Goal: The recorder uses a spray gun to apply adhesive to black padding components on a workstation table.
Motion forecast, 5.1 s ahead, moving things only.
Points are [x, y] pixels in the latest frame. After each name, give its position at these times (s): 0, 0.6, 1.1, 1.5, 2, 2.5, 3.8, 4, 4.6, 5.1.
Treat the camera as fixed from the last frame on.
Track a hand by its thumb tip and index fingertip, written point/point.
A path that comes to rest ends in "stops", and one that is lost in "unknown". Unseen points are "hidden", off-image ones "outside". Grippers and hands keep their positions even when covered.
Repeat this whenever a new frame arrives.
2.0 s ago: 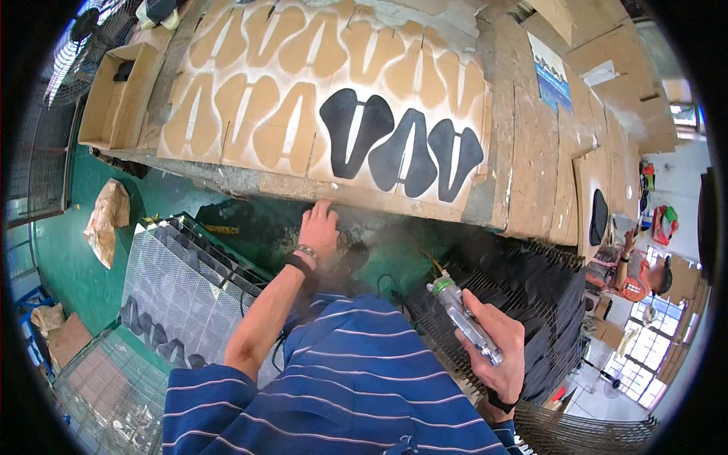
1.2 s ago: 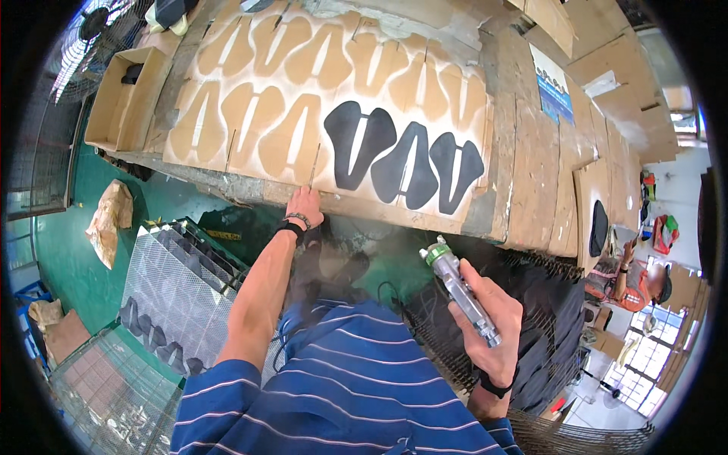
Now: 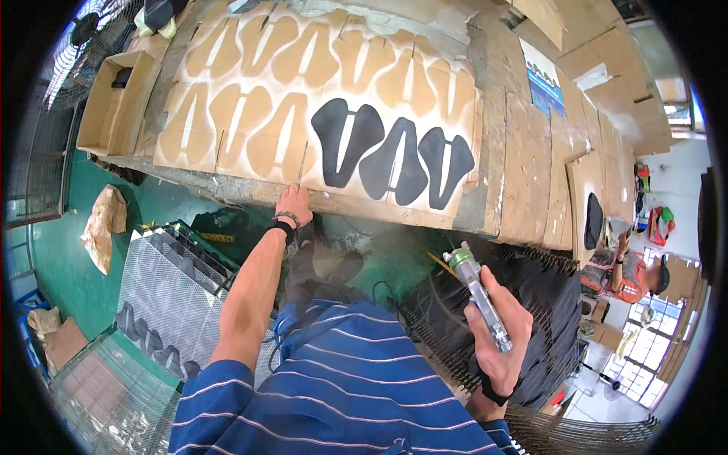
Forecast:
silver spray gun with green collar: [478, 293] [482, 291] [482, 299] [486, 290] [488, 313] [484, 337] [456, 326] [455, 321] [425, 332] [425, 285]
left hand: [304, 209]/[303, 196] [303, 210]/[301, 196] [302, 210]/[301, 198] [302, 209]/[301, 197] [300, 207]/[300, 197] [297, 203]/[299, 197] [288, 214]/[296, 210] [279, 231]/[284, 223] [246, 161]/[259, 172] [229, 170]/[246, 176]
right hand: [471, 311]/[487, 266] [473, 311]/[489, 269] [473, 321]/[488, 278] [474, 305]/[492, 264] [478, 327]/[499, 288] [478, 350]/[495, 313] [444, 341]/[466, 302] [446, 336]/[465, 297] [433, 361]/[430, 305] [419, 312]/[426, 254]

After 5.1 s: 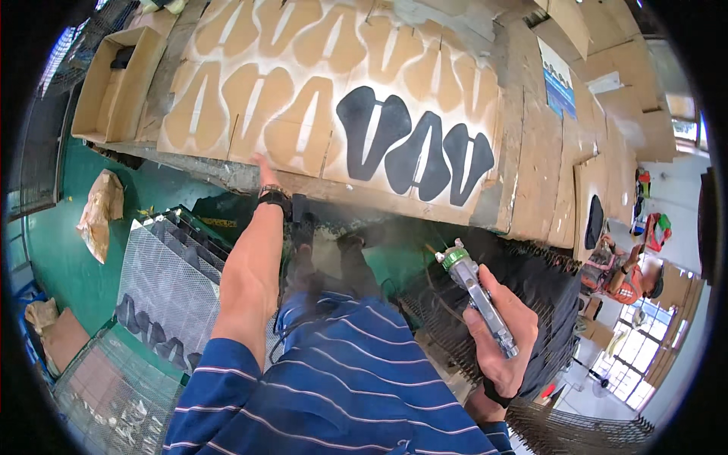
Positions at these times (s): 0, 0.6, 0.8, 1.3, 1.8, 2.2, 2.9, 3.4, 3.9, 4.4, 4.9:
silver spray gun with green collar: [478, 296] [485, 294] [470, 313] [483, 309] [484, 300] [489, 292] [495, 278] [484, 316] [446, 355] [488, 337] [508, 320]
left hand: [253, 152]/[267, 159] [268, 148]/[283, 161] [261, 152]/[281, 159] [269, 149]/[287, 158] [269, 146]/[289, 156] [269, 147]/[291, 151] [269, 145]/[289, 153] [271, 146]/[291, 151] [273, 144]/[289, 151] [263, 146]/[283, 150] [246, 247]/[251, 256]
right hand: [467, 319]/[483, 268] [478, 313]/[493, 264] [475, 340]/[474, 284] [476, 334]/[486, 285] [476, 323]/[488, 273] [478, 310]/[494, 267] [479, 293]/[503, 250] [466, 333]/[494, 292] [442, 369]/[468, 333] [472, 351]/[498, 319] [496, 332]/[518, 302]

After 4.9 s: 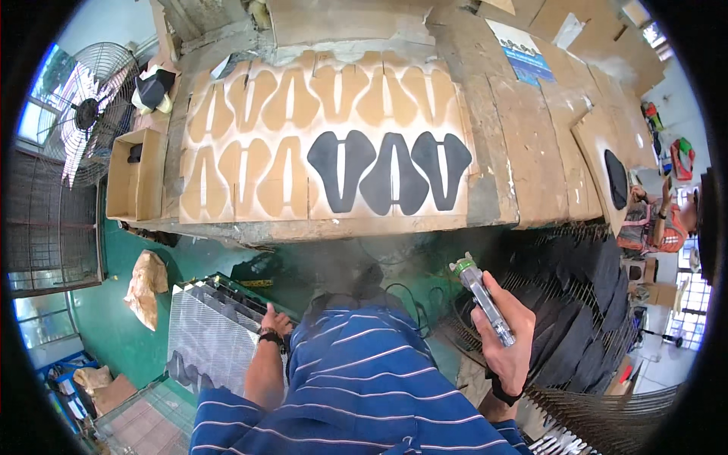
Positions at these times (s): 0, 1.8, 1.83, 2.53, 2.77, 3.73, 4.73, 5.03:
silver spray gun with green collar: [482, 298] [326, 251] [328, 253] [335, 248] [326, 246] stops
black slotted saddle-shaped pad: hidden [161, 170] [161, 173] [101, 180] [122, 162] [281, 173] [297, 186] [295, 185]
left hand: [266, 300]/[276, 308] [163, 195]/[160, 193] [163, 195]/[158, 192] [101, 181]/[107, 180] [106, 178]/[118, 167] [258, 178]/[275, 176] [307, 210]/[301, 203] [280, 203]/[282, 213]
right hand: [475, 316]/[485, 275] [331, 260]/[334, 243] [332, 261]/[335, 243] [336, 252]/[339, 241] [325, 252]/[328, 243] [323, 247]/[332, 249] stops

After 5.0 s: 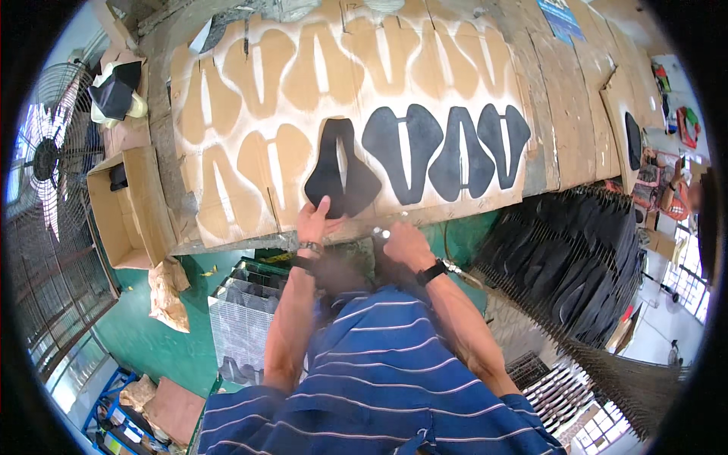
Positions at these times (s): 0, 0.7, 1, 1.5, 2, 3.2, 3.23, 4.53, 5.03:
silver spray gun with green collar: [386, 233] [381, 235] [380, 235] [379, 235] [378, 237] [375, 238] [375, 238] [378, 234] [404, 254]
left hand: [329, 197]/[330, 205] [326, 142]/[320, 130] [344, 130]/[345, 120] [334, 132]/[335, 123] [339, 125]/[339, 118] [370, 192]/[368, 190] [370, 191]/[368, 190] [360, 214]/[362, 188] [361, 207]/[363, 184]
right hand: [392, 244]/[395, 240] [390, 242]/[393, 240] [389, 241]/[392, 241] [387, 239]/[391, 241] [387, 241]/[390, 241] [388, 243]/[390, 242] [388, 243]/[390, 242] [387, 242]/[391, 240] [410, 266]/[403, 242]

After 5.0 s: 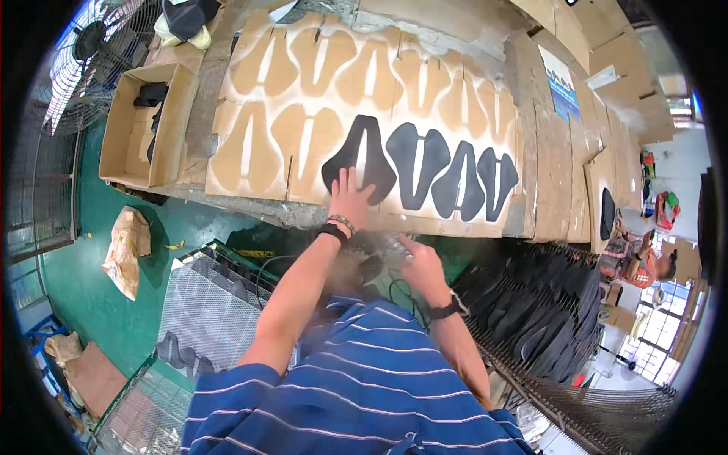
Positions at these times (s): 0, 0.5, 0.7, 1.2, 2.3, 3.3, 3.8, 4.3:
silver spray gun with green collar: [399, 249] [475, 305] [480, 329] [485, 326] [492, 326] [508, 322] [502, 326] [490, 330]
left hand: [364, 205]/[373, 185] [370, 211]/[368, 182] [371, 223]/[367, 190] [374, 225]/[369, 190] [375, 221]/[368, 192] [405, 237]/[388, 215] [407, 236]/[389, 220] [407, 237]/[388, 223]
right hand: [403, 261]/[400, 239] [472, 317]/[478, 285] [481, 352]/[486, 305] [483, 357]/[488, 298] [485, 343]/[498, 297] [501, 335]/[514, 296] [500, 341]/[503, 302] [487, 346]/[488, 307]

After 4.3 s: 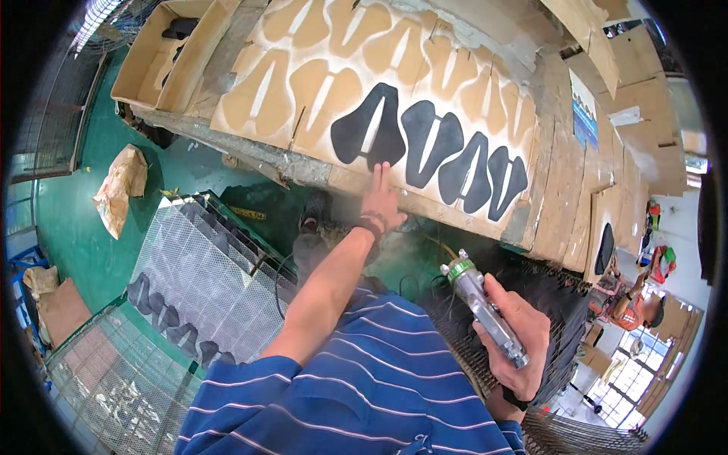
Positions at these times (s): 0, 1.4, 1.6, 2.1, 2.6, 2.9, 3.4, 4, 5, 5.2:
silver spray gun with green collar: [485, 311] [486, 305] [483, 307] [489, 307] [492, 307] [475, 302] [498, 296] [485, 304] [499, 325] [498, 334]
left hand: [403, 216]/[387, 198] [402, 219]/[387, 200] [404, 218]/[388, 199] [404, 220]/[388, 201] [403, 221]/[389, 201] [403, 221]/[388, 199] [398, 224]/[388, 199] [364, 230]/[358, 213] [358, 234]/[349, 215] [359, 234]/[348, 214]
right hand: [477, 330]/[487, 281] [481, 326]/[489, 279] [480, 322]/[489, 275] [484, 334]/[489, 281] [487, 323]/[497, 278] [476, 322]/[483, 270] [491, 308]/[508, 267] [479, 322]/[490, 277] [492, 340]/[511, 300] [486, 350]/[502, 314]

